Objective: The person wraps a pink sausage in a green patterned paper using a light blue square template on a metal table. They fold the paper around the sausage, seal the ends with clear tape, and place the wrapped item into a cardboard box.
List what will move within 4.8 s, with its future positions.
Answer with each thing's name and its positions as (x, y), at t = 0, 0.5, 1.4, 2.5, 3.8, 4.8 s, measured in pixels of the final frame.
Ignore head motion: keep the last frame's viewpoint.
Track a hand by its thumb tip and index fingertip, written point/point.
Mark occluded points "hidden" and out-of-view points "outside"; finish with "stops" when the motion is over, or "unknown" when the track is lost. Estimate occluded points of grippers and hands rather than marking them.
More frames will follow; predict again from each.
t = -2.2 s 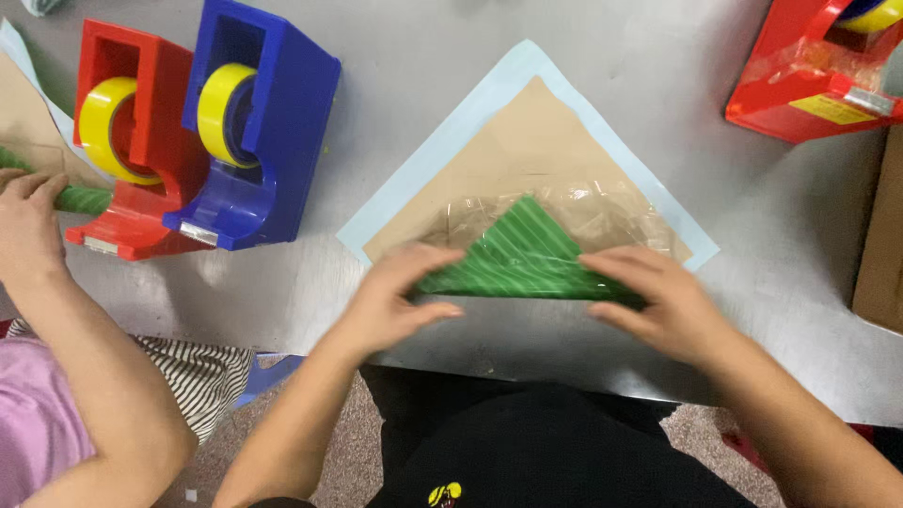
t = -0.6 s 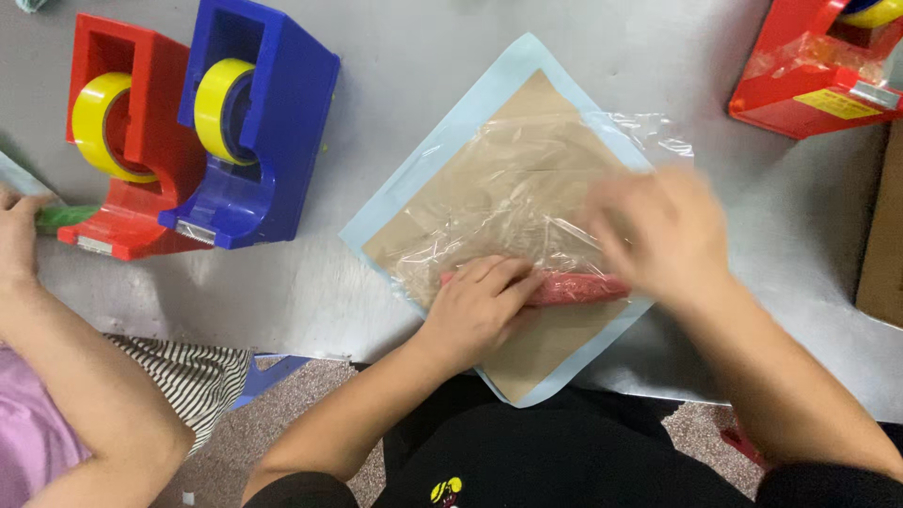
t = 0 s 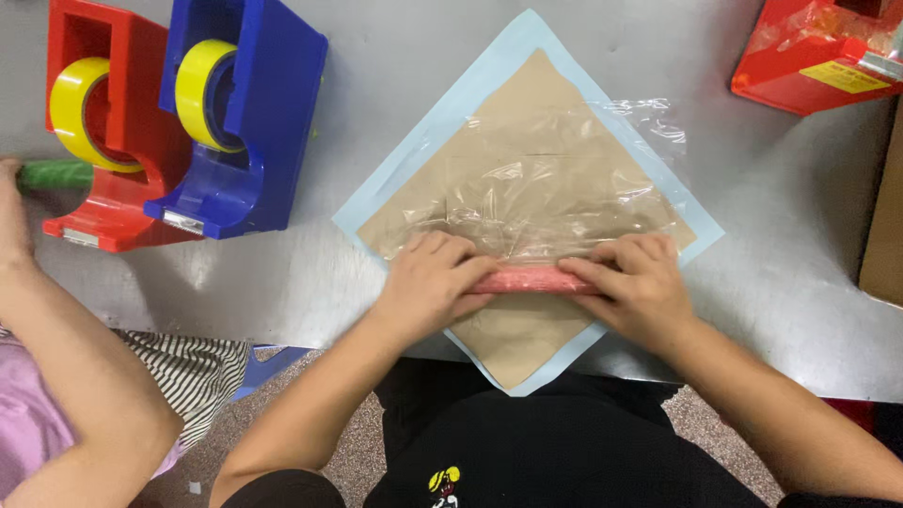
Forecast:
green patterned wrapping paper with blue back and brown liner: (528, 205) (528, 205) (528, 205) (521, 207) (533, 164) (536, 184)
pink sausage: (531, 279) (521, 257) (527, 125) (529, 246) hidden hidden
clear plastic film: (533, 190) (526, 185) (522, 121) (508, 240) hidden hidden
left hand: (485, 297)/(492, 264) (446, 266)/(408, 252) (563, 54)/(539, 6) (466, 365)/(486, 325) (539, 248)/(533, 196) (464, 250)/(482, 225)
right hand: (573, 295)/(565, 265) (613, 268)/(618, 248) (572, 62)/(587, 18) (620, 260)/(621, 226) (550, 251)/(550, 205) (597, 256)/(591, 227)

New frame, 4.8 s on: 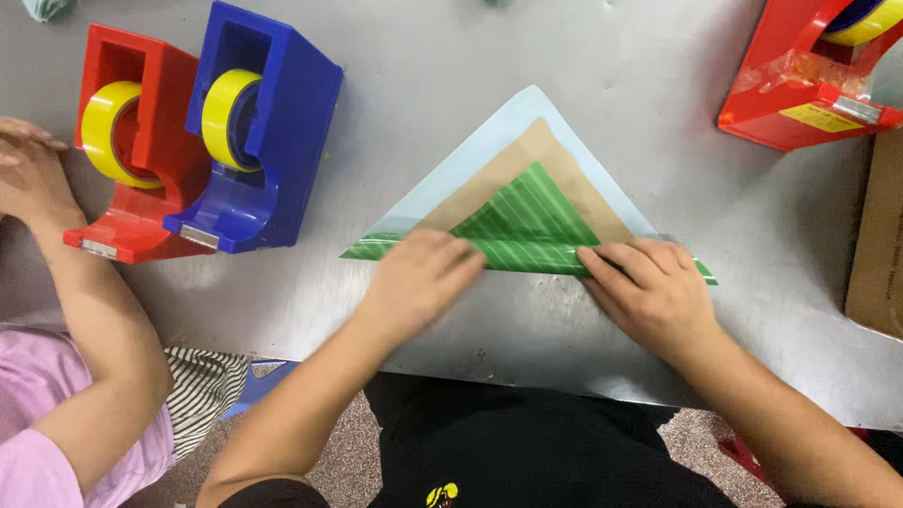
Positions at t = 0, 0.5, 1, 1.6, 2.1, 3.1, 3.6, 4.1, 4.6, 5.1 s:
green patterned wrapping paper with blue back and brown liner: (531, 209) (530, 191) (532, 201) (538, 207) (553, 243) (489, 208) (502, 208) (547, 237) (557, 230) (592, 262)
piece of clear tape: hidden hidden hidden hidden hidden (872, 131) (720, 162) (530, 291) hidden hidden
left hand: (461, 269)/(479, 246) (493, 234)/(495, 201) (508, 236)/(512, 199) (525, 228)/(514, 194) (525, 248)/(523, 243) (501, 259)/(494, 254) (503, 265)/(497, 259) (527, 318)/(538, 249) (511, 263)/(553, 258) (547, 296)/(580, 253)
right hand: (587, 279)/(582, 252) (568, 234)/(572, 193) (556, 232)/(562, 182) (561, 230)/(555, 190) (568, 251)/(581, 236) (887, 156)/(869, 182) (706, 183)/(690, 196) (520, 309)/(534, 305) (528, 316)/(533, 314) (608, 281)/(580, 233)

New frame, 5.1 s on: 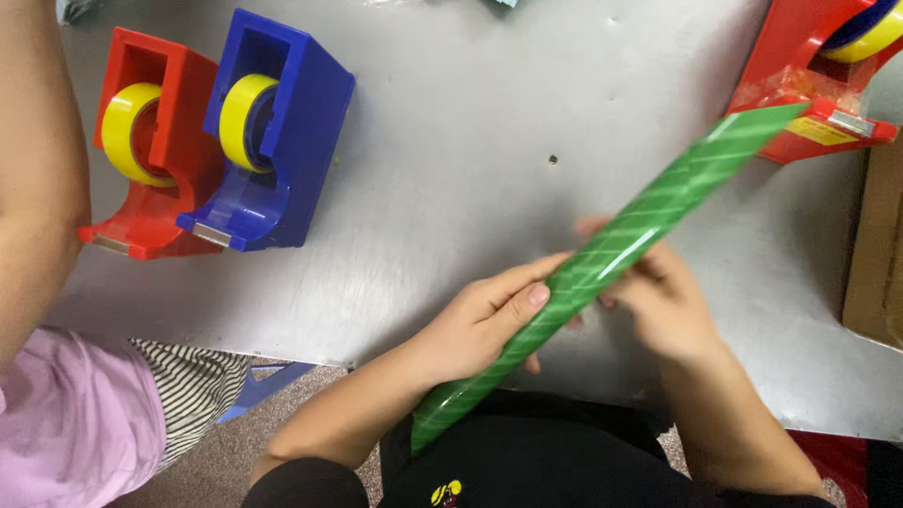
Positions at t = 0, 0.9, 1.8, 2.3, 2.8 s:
green patterned wrapping paper with blue back and brown liner: (593, 268) (567, 250) (560, 273) (569, 260) (565, 264)
left hand: (549, 299)/(581, 259) (417, 227)/(464, 209) (424, 252)/(473, 243) (441, 240)/(474, 244) (445, 248)/(465, 229)
right hand: (609, 286)/(581, 239) (722, 211)/(621, 226) (686, 231)/(620, 249) (702, 226)/(617, 243) (686, 242)/(637, 221)

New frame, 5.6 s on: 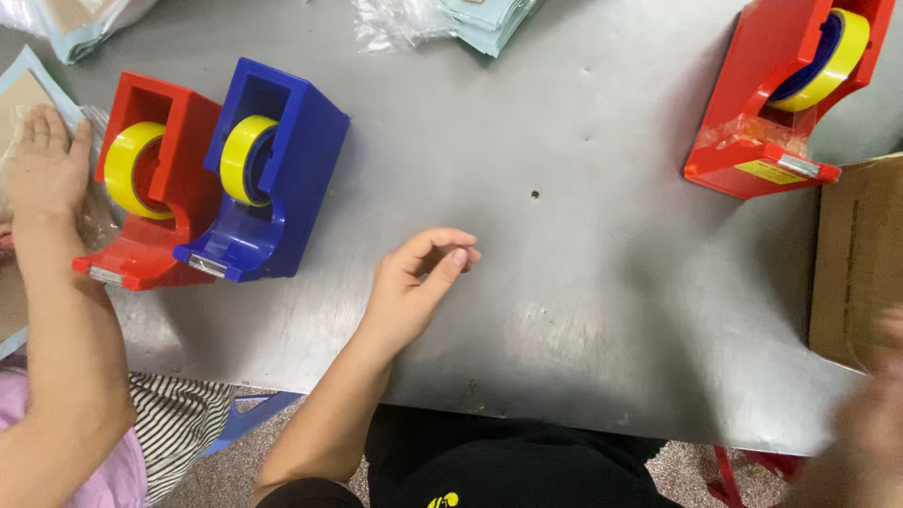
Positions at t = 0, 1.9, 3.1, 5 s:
right hand: (832, 331)/(839, 317) (477, 305)/(480, 301) (614, 259)/(593, 249) (607, 192)/(614, 164)

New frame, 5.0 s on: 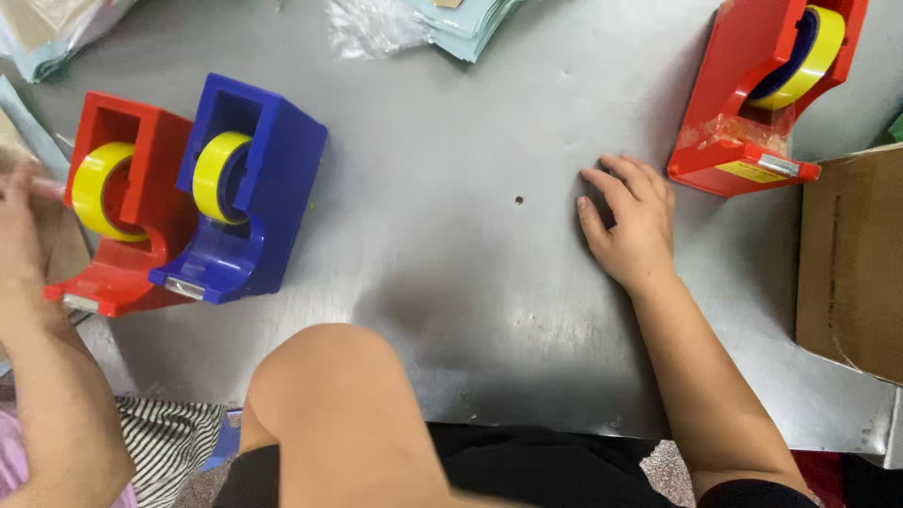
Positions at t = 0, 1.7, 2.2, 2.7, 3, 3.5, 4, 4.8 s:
green patterned wrapping paper with blue back and brown liner: hidden outside (489, 55) (501, 145) (509, 200) (510, 216) (515, 244) (515, 266)
clear plastic film: hidden hidden hidden hidden (521, 175) (530, 223) (526, 244) (526, 259)
right hand: (585, 201)/(590, 173) (553, 241)/(560, 244) (550, 242)/(558, 246) (551, 258)/(558, 256) (514, 311)/(510, 288) (511, 308)/(511, 266) (527, 341)/(525, 312) (583, 360)/(583, 323)

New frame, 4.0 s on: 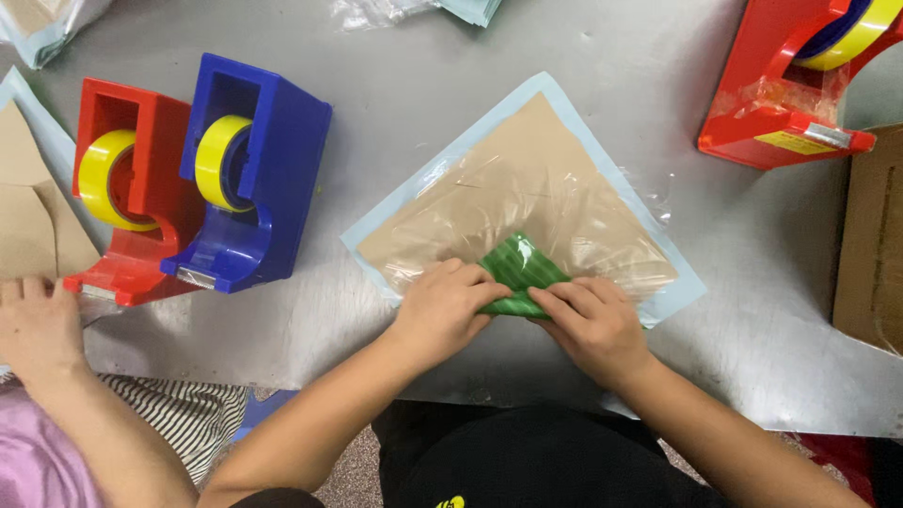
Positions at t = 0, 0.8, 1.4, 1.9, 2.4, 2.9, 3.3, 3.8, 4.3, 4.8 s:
green patterned wrapping paper with blue back and brown liner: (525, 219) (525, 243) (520, 261) (520, 261) (520, 261) (520, 261) (524, 260) (526, 227) (530, 218) (533, 235)
pink sausage: hidden (526, 312) (531, 268) (531, 182) (524, 276) (510, 283) (520, 283) hidden hidden hidden
clear plastic film: (536, 219) (537, 235) (534, 223) (526, 171) (510, 271) (490, 276) (497, 275) (383, 263) (384, 263) hidden
left hand: (489, 319)/(505, 294) (465, 318)/(466, 290) (521, 316)/(502, 242) (529, 165)/(522, 124) (478, 295)/(486, 269) (470, 371)/(488, 339) (473, 395)/(490, 352) (484, 276)/(497, 251) (497, 297)/(514, 263) (475, 309)/(483, 277)
right hand: (536, 320)/(534, 291) (594, 340)/(595, 302) (541, 312)/(568, 236) (551, 181)/(563, 136) (566, 301)/(566, 259) (585, 314)/(585, 271) (596, 308)/(596, 273) (550, 352)/(555, 324) (530, 300)/(532, 267) (570, 321)/(567, 282)

